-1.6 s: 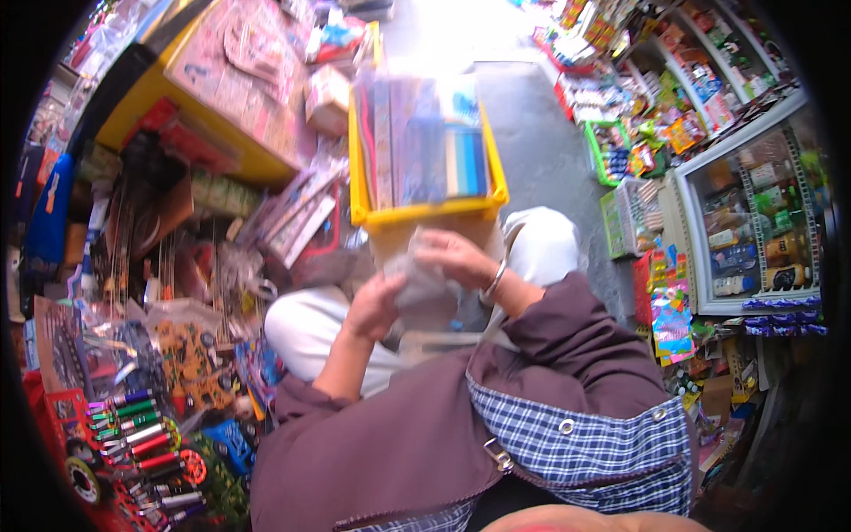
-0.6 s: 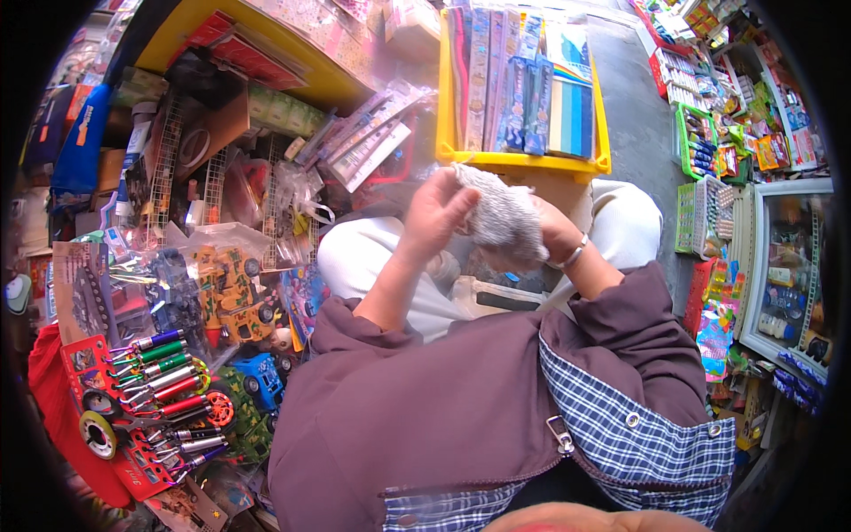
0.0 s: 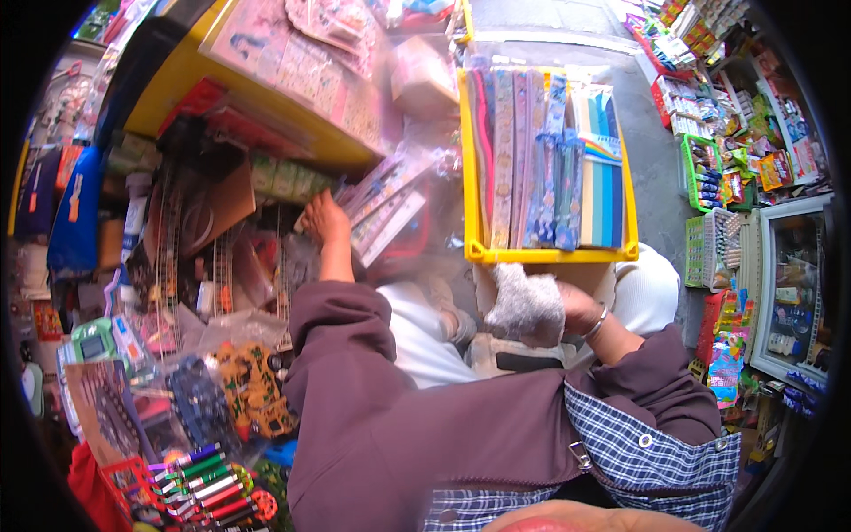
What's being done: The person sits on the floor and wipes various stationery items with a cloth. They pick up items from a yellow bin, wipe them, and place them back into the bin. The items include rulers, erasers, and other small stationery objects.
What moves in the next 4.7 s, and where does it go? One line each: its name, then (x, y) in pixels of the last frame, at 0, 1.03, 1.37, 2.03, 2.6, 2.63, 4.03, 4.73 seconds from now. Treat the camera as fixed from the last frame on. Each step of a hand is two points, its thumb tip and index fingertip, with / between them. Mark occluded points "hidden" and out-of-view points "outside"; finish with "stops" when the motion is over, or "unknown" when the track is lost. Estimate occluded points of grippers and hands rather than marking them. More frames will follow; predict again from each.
grey-white wiping cloth: (525, 305) (508, 288) (536, 280) (556, 268) (540, 286) (543, 282) (551, 284) (555, 293)
long blue stationery pack: hidden (492, 281) (517, 289) (534, 283) (523, 276) (526, 276) (531, 286) (535, 265)
left hand: (332, 203)/(328, 192) (487, 299)/(489, 283) (511, 316)/(511, 286) (513, 313)/(527, 317) (513, 316)/(526, 319) (515, 317)/(527, 321) (525, 324)/(519, 324) (530, 327)/(520, 319)
right hand: (533, 307)/(514, 295) (497, 303)/(482, 301) (528, 281)/(504, 277) (549, 270)/(522, 266) (527, 295)/(506, 287) (531, 288)/(509, 279) (542, 295)/(526, 275) (542, 307)/(518, 301)

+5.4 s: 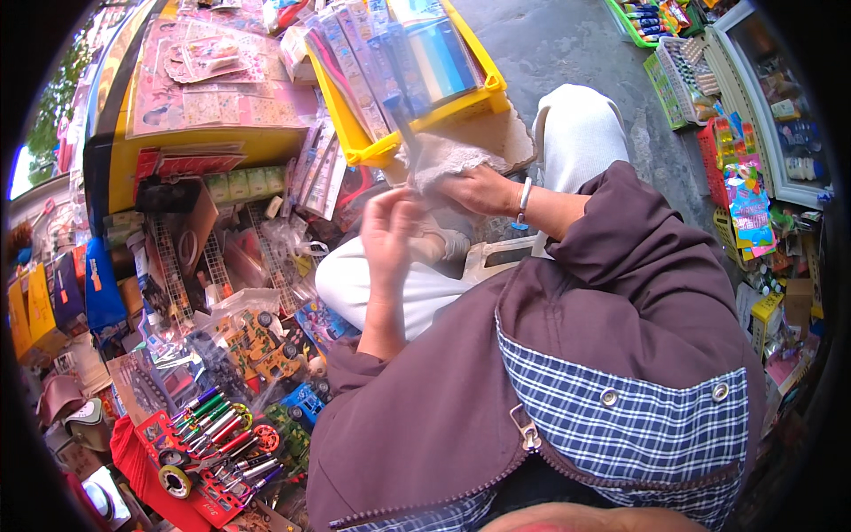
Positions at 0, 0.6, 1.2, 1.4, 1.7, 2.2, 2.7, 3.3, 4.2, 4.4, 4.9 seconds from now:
grey-white wiping cloth: (447, 161) (438, 198) (437, 175) (442, 170) (448, 176) (449, 178) (445, 173) (443, 174) (458, 156) stops
long blue stationery pack: (406, 137) (367, 198) (412, 205) (413, 195) (420, 197) (416, 192) (415, 209) (415, 211) (426, 181) stops
left hand: (400, 201)/(401, 192) (340, 194)/(361, 174) (391, 189)/(393, 164) (409, 194)/(403, 166) (436, 209)/(409, 171) (412, 202)/(399, 169) (396, 195)/(421, 190) (414, 213)/(411, 172) (427, 215)/(431, 191) (425, 216)/(435, 197) (434, 214)/(440, 196)
right hand: (433, 200)/(416, 190) (431, 239)/(420, 229) (427, 204)/(419, 196) (427, 190)/(413, 177) (432, 193)/(419, 185) (430, 171)/(415, 173) (434, 202)/(420, 195) (439, 208)/(418, 195) (432, 166)/(418, 163) (431, 186)/(415, 179) (433, 153)/(412, 164)

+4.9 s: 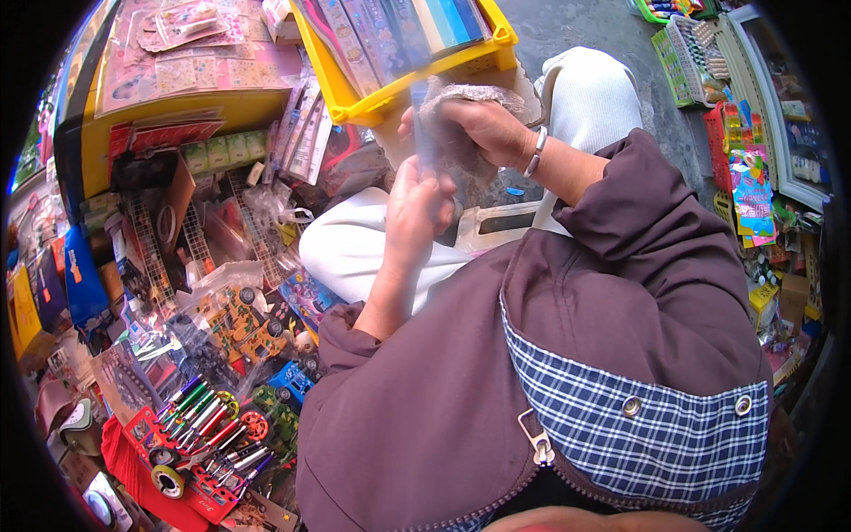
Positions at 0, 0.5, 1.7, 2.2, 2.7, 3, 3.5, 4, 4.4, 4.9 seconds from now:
grey-white wiping cloth: (463, 117) (474, 108) (470, 109) (480, 102) (463, 119) (454, 132) (439, 132) (438, 146) (451, 127) (444, 151)
long blue stationery pack: (425, 140) (431, 129) (432, 114) (444, 115) (412, 99) (392, 114) (342, 107) (375, 41) stops
left hand: (430, 177)/(436, 158) (432, 184)/(442, 160) (444, 169)/(452, 163) (447, 172)/(454, 161) (426, 166)/(424, 155) (397, 129)/(404, 115) (322, 115)/(347, 91) (359, 46)/(337, 38) (314, 86)/(304, 76) (285, 155)/(275, 148)
right hand: (430, 110)/(406, 122) (435, 103)/(410, 111) (441, 118)/(421, 127) (449, 91)/(425, 99) (440, 158)/(433, 152) (443, 175)/(430, 170) (420, 158)/(403, 169) (441, 171)/(417, 152) (442, 131)/(427, 116) (438, 153)/(423, 139)

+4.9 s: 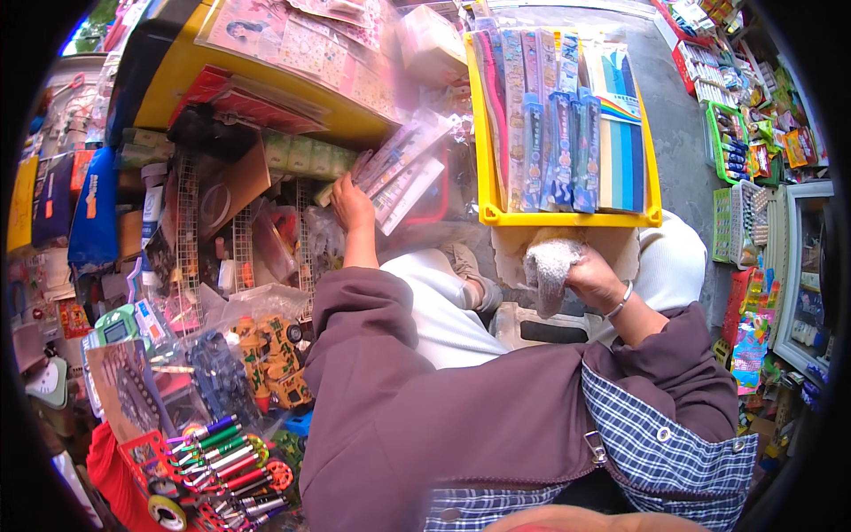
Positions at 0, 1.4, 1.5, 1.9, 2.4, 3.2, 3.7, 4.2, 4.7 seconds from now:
grey-white wiping cloth: (551, 270) (577, 247) (580, 238) (566, 244) (569, 246) (563, 252) stops
long purple stationery pack: hidden (543, 235) (549, 230) (540, 243) (539, 244) (522, 262) (543, 259) stops
left hand: (359, 188)/(350, 175) (552, 258)/(539, 220) (551, 261)/(543, 218) (547, 249)/(550, 228) (521, 239)/(520, 228) (507, 248)/(515, 244) (528, 255)/(535, 245) (536, 251)/(535, 249) (537, 260)/(538, 247)
right hand: (548, 272)/(533, 250) (565, 260)/(543, 252) (560, 259)/(541, 251) (557, 265)/(542, 254) (558, 267)/(545, 252) (546, 275)/(543, 258) (559, 266)/(548, 269) stops

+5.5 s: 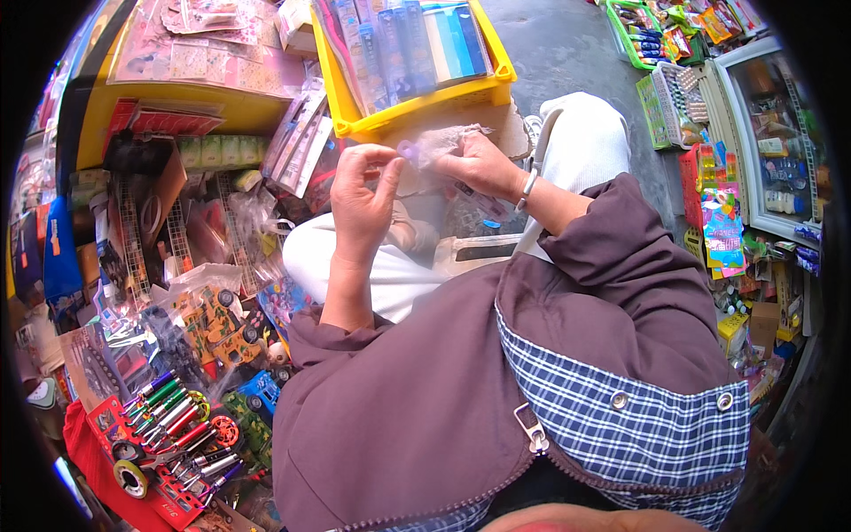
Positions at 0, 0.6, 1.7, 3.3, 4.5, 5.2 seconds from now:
grey-white wiping cloth: (440, 146) (440, 149) (446, 150) (439, 169) (438, 153) (453, 135)
long purple stationery pack: (410, 154) (409, 160) (425, 165) (371, 159) (391, 170) (422, 150)
left hand: (403, 166)/(395, 157) (400, 166)/(395, 161) (412, 159)/(414, 152) (322, 145)/(321, 144) (363, 150)/(388, 137) (432, 158)/(410, 121)
right hand: (428, 160)/(423, 165) (430, 169)/(423, 168) (436, 168)/(426, 168) (431, 185)/(445, 201) (434, 172)/(416, 168) (440, 135)/(422, 130)

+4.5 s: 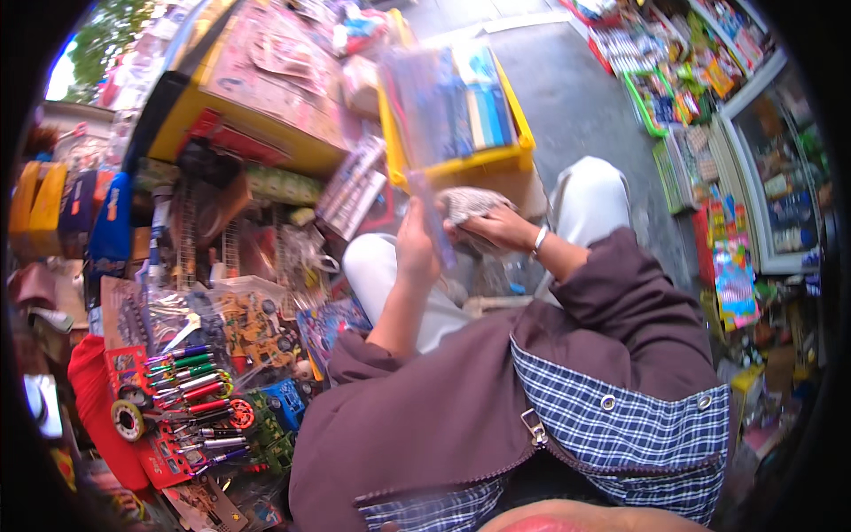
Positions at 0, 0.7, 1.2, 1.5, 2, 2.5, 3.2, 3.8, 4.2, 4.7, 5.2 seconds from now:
grey-white wiping cloth: (472, 209) (484, 194) (491, 183) (495, 188) (497, 188) (484, 207) (486, 195) (488, 206) (482, 218) (477, 218) (488, 205)
long purple stationery pack: (432, 219) (459, 204) (453, 207) (454, 208) (450, 205) (455, 222) (445, 210) (447, 211) (409, 194) (384, 136) (408, 125)
left hand: (411, 200)/(432, 192) (466, 212)/(451, 180) (452, 219)/(451, 195) (455, 226)/(452, 201) (449, 221)/(452, 198) (457, 230)/(452, 206) (437, 203)/(450, 192) (421, 195)/(427, 177) (389, 186)/(392, 177) (375, 121)/(371, 120) (423, 163)/(411, 158)
right hand: (467, 224)/(452, 221) (474, 192)/(460, 188) (475, 194)/(464, 176) (472, 206)/(462, 189) (480, 195)/(472, 176) (472, 200)/(459, 193) (467, 202)/(460, 184) (471, 240)/(452, 232) (458, 239)/(452, 239) (454, 235)/(440, 224) (466, 217)/(459, 209)

